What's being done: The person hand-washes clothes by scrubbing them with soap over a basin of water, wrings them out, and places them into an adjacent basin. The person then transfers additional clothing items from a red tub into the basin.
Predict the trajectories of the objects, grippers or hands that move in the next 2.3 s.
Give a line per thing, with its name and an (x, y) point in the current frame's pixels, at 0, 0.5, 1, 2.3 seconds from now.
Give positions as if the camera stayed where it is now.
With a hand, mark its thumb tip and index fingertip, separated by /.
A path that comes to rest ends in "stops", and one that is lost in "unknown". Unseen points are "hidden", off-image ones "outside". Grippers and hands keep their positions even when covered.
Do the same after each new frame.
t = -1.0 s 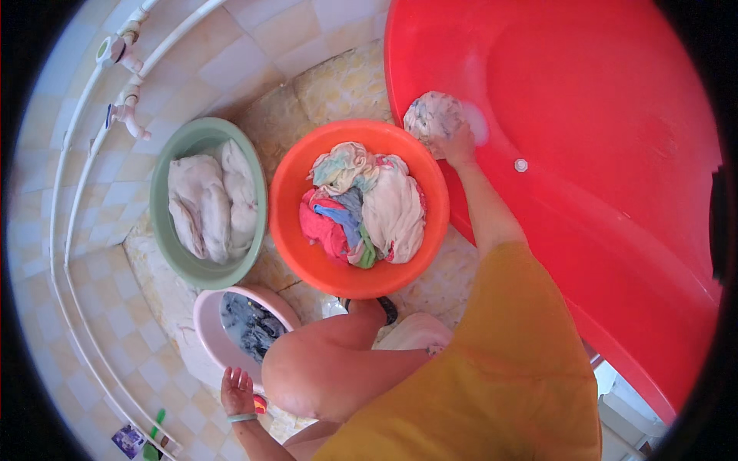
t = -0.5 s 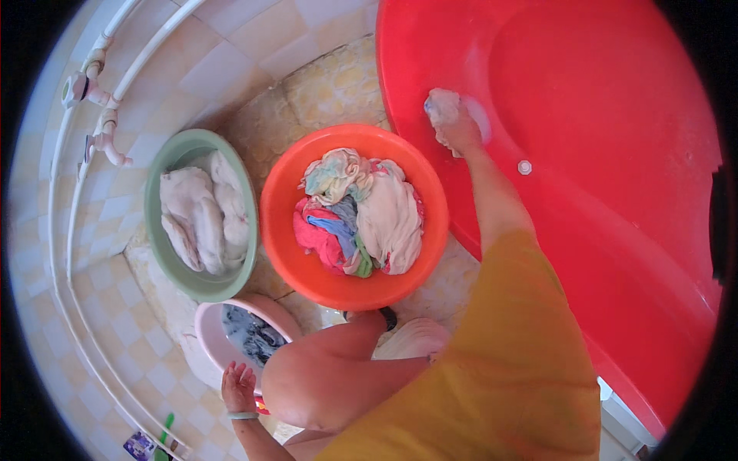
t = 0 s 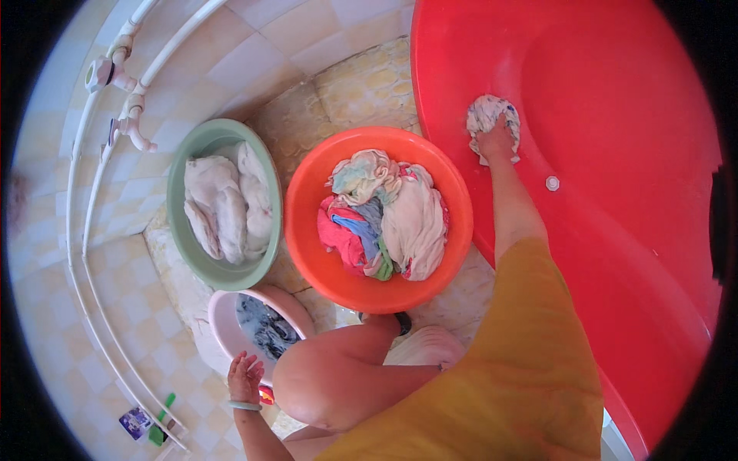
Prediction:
white patterned wrung garment: (492, 122) (401, 96) (509, 133) (385, 196)
left hand: (239, 358)/(242, 352) (236, 357)/(239, 351) (238, 357)/(241, 351) (216, 392)/(216, 380)
right hand: (480, 130)/(504, 110) (404, 109)/(409, 84) (500, 141)/(500, 121) (394, 201)/(392, 174)

